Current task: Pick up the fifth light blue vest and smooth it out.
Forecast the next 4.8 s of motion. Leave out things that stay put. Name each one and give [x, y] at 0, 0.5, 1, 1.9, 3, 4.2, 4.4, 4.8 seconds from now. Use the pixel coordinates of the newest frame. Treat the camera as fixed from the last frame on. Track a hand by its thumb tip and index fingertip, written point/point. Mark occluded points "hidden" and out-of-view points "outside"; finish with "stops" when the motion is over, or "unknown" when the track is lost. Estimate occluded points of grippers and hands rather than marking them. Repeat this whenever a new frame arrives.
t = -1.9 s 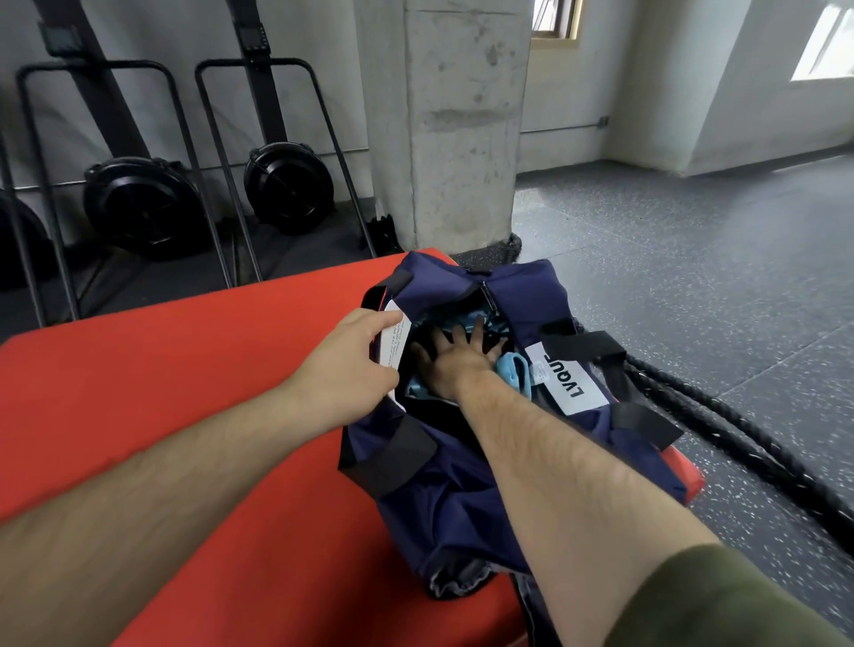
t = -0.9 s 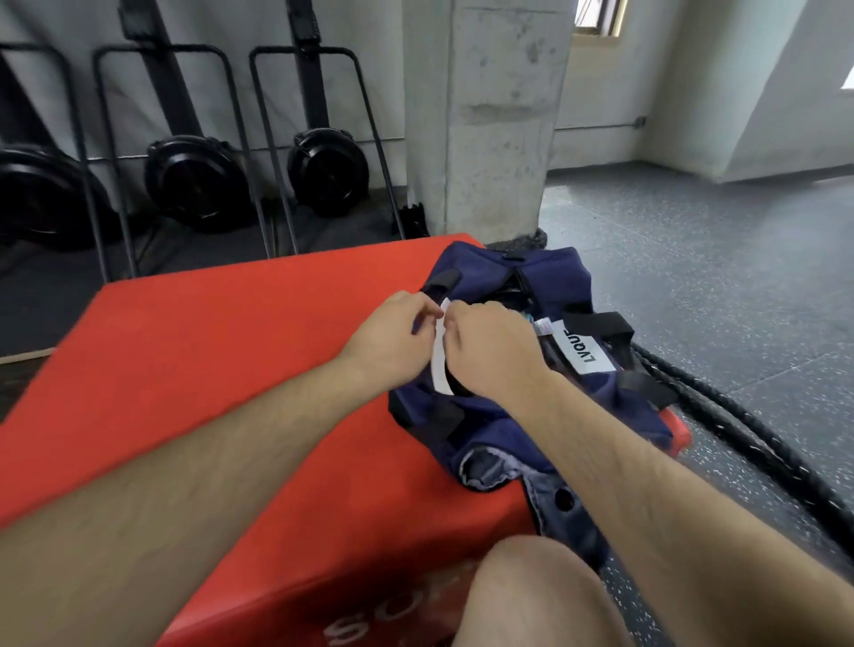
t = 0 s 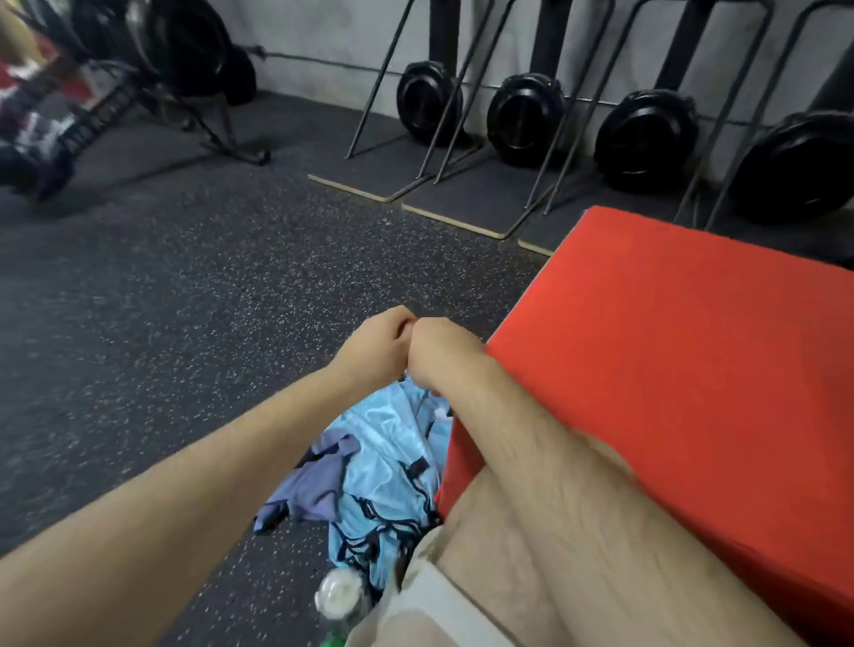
light blue vest with black trim: [394, 440] [394, 440] [372, 407] [352, 415] [683, 257] [846, 400] [825, 394] outside
left hand: [411, 325]/[414, 340] [385, 433]/[385, 438] [371, 460]/[383, 453] [360, 414]/[366, 411] [637, 176]/[605, 187] [693, 372]/[691, 366] [661, 337]/[683, 336] [786, 382]/[796, 369]
right hand: [424, 366]/[419, 350] [394, 458]/[390, 449] [407, 489]/[413, 471] [370, 425]/[373, 413] [773, 146]/[771, 129] [733, 490]/[741, 444] [793, 452]/[788, 450] [831, 378]/[844, 380]

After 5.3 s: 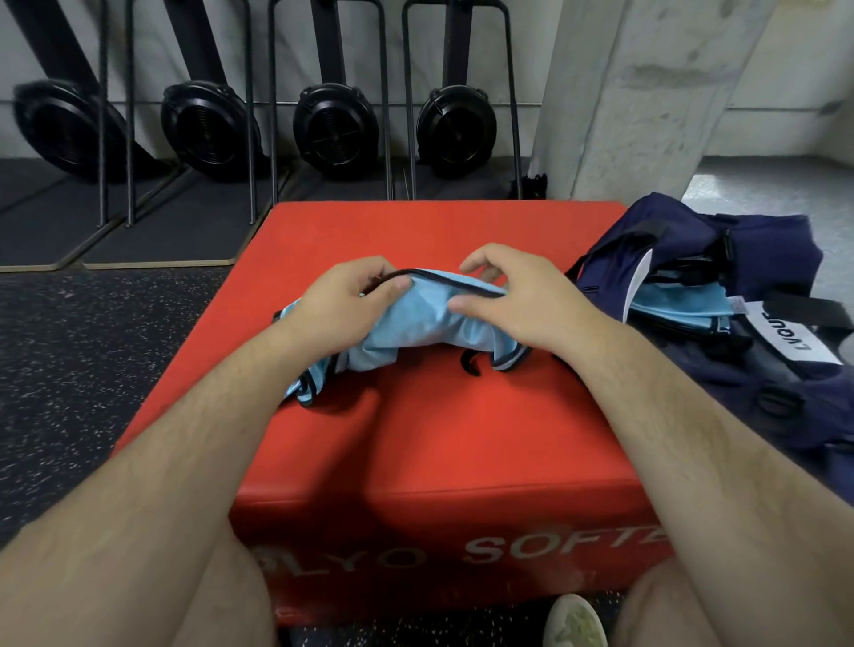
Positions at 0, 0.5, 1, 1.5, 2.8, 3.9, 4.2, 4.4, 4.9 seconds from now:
light blue vest with black trim: [414, 317] [426, 314] [392, 320] [373, 318] [354, 294] [346, 129] [367, 217] [376, 296] [370, 269]
left hand: [408, 279]/[397, 299] [339, 316]/[351, 324] [237, 258]/[282, 259] [231, 174]/[201, 185] [34, 164]/[95, 149] [149, 61]/[152, 26] [219, 208]/[238, 182] [286, 366]/[306, 351] [296, 323]/[314, 311]
right hand: [450, 300]/[457, 278] [508, 264]/[501, 270] [570, 286]/[523, 262] [535, 177]/[534, 180] [583, 182]/[557, 185] [544, 84]/[525, 65] [519, 235]/[493, 205] [464, 367]/[452, 338] [433, 322]/[424, 300]

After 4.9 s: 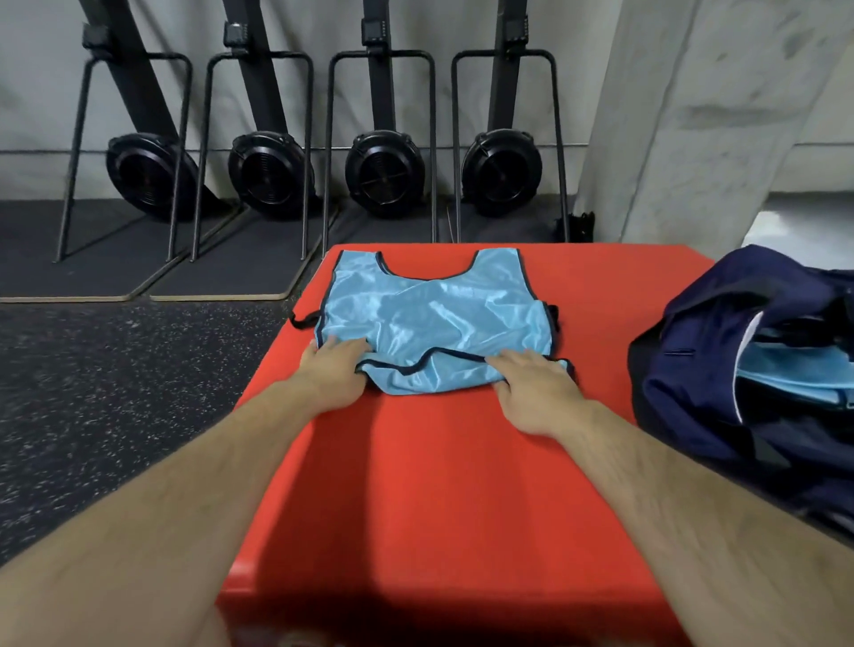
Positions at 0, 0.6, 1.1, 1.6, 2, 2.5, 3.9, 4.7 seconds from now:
light blue vest with black trim: [434, 320] [431, 348] [425, 371] [428, 376] [422, 373] [420, 368] [427, 403] [432, 396]
left hand: [356, 374]/[374, 361] [323, 419]/[360, 407] [435, 483]/[455, 452] [492, 460]/[492, 471] [555, 428]/[551, 394] [479, 387]/[470, 361] [287, 431]/[253, 456] [314, 352]/[318, 345]
right hand: [499, 378]/[488, 353] [506, 435]/[514, 416] [533, 469]/[514, 444] [606, 407]/[589, 407] [603, 386]/[593, 372] [491, 377]/[484, 351] [318, 423]/[319, 427] [292, 396]/[302, 367]

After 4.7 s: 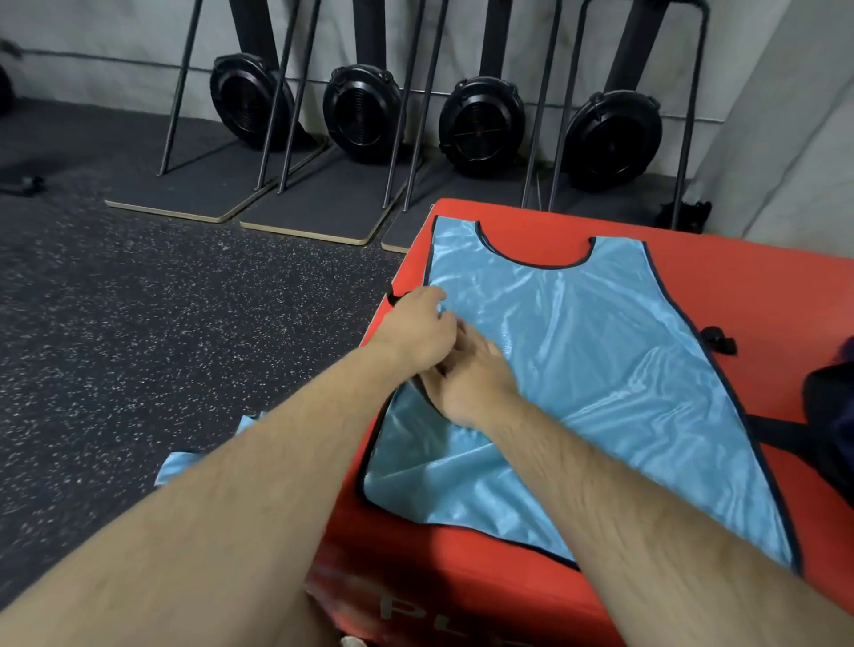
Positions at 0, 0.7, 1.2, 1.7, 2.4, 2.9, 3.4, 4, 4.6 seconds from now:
light blue vest with black trim: [567, 387] [552, 393] [548, 396] [554, 395] [555, 404] [574, 434] [586, 444] [598, 440] [643, 480]
left hand: [446, 315]/[444, 307] [481, 328]/[466, 300] [550, 330]/[543, 304] [559, 344]/[549, 319] [471, 436]/[446, 394] [573, 574]/[552, 481] [502, 556]/[510, 541] [394, 492]/[420, 479] [370, 431]/[372, 446]
right hand: [421, 358]/[422, 327] [506, 322]/[502, 301] [607, 338]/[611, 313] [686, 347]/[702, 318] [653, 469]/[672, 426] [588, 557]/[586, 476] [677, 598]/[671, 588] [811, 589]/[794, 590] outside

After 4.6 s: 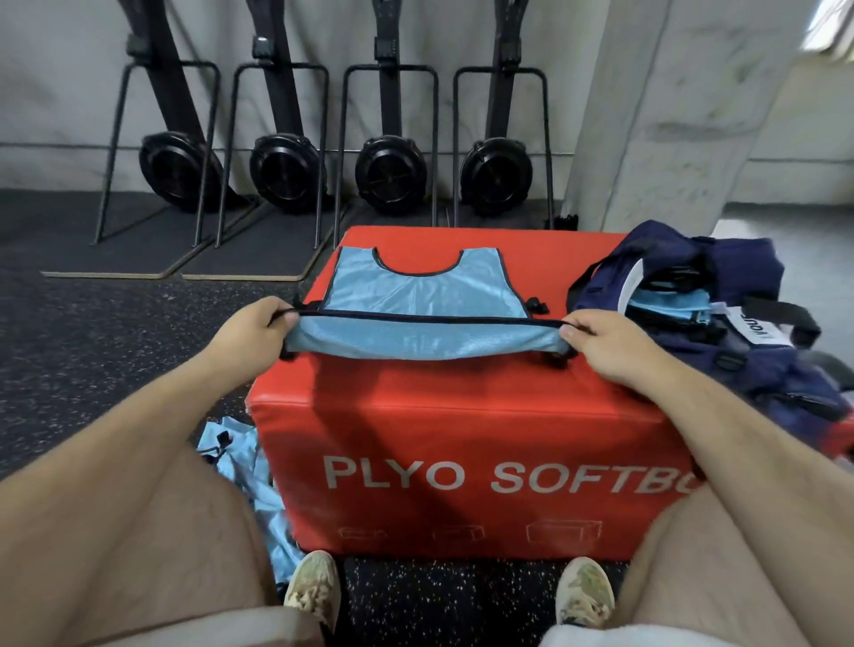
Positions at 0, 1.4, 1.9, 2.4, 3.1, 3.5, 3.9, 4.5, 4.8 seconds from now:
light blue vest with black trim: [420, 310] [435, 345] [434, 336] [435, 341] [434, 290] [434, 230] [443, 209] [437, 197] [444, 296]
left hand: [291, 312]/[293, 322] [364, 279]/[356, 279] [362, 265]/[351, 275] [364, 272]/[364, 262] [338, 215]/[343, 211] [308, 144]/[316, 137] [291, 74]/[295, 67] [314, 146]/[323, 137] [334, 330]/[346, 312]
right hand: [563, 327]/[567, 344] [518, 292]/[517, 291] [522, 272]/[529, 288] [523, 277]/[525, 279] [541, 222]/[538, 220] [569, 162]/[566, 154] [612, 88]/[605, 74] [578, 179]/[566, 153] [565, 348]/[549, 336]

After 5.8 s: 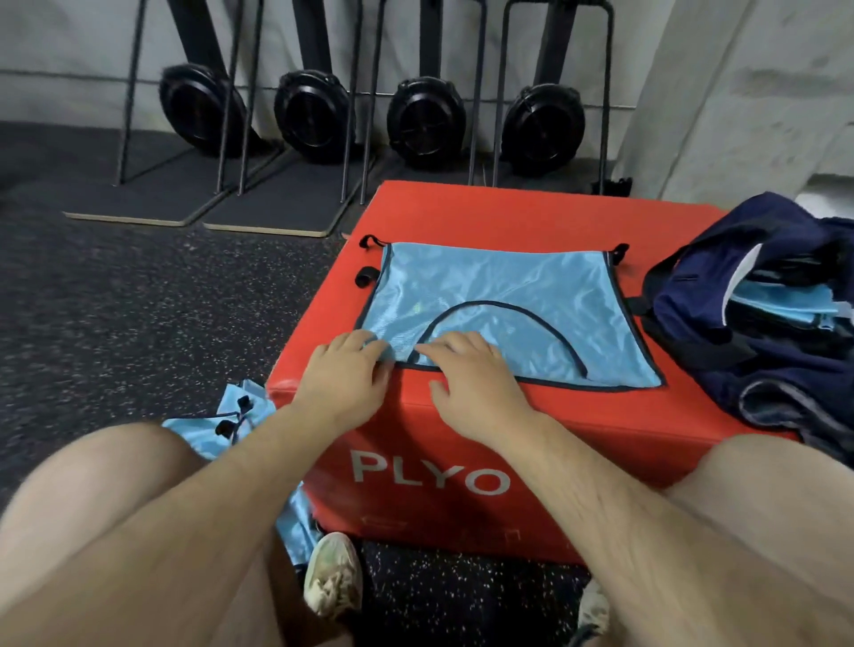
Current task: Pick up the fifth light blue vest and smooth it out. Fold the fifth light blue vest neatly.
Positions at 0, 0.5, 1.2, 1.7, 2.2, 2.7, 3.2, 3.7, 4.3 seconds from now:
light blue vest with black trim: [500, 316] [496, 320] [489, 325] [494, 327] [480, 329] [465, 334] [442, 336] [458, 330] [468, 329]
left hand: [388, 362]/[388, 354] [378, 340]/[373, 346] [336, 285]/[335, 270] [400, 253]/[399, 259] [418, 268]/[419, 251] [473, 273]/[474, 255] [516, 264]/[501, 253] [538, 275]/[531, 260] [509, 272]/[502, 254]
right hand: [435, 378]/[419, 340] [391, 368]/[402, 374] [364, 307]/[361, 282] [372, 309]/[368, 297] [424, 282]/[426, 258] [478, 275]/[481, 258] [531, 279]/[542, 256] [582, 272]/[594, 251] [529, 271]/[534, 252]

